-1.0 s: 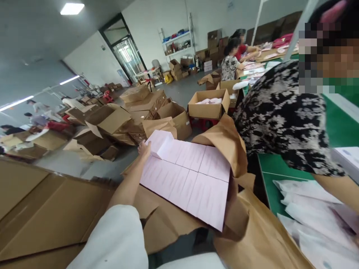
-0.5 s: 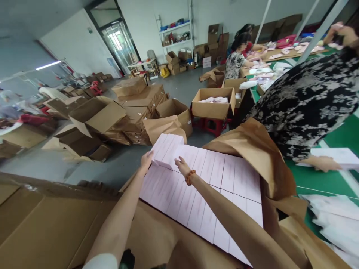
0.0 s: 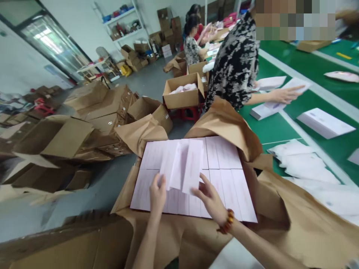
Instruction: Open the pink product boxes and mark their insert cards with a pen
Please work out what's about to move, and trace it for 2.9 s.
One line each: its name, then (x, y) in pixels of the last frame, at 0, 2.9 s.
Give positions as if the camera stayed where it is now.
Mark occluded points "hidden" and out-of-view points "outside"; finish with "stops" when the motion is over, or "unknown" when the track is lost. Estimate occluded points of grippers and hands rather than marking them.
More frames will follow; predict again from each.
pink product box: (170, 164) outside

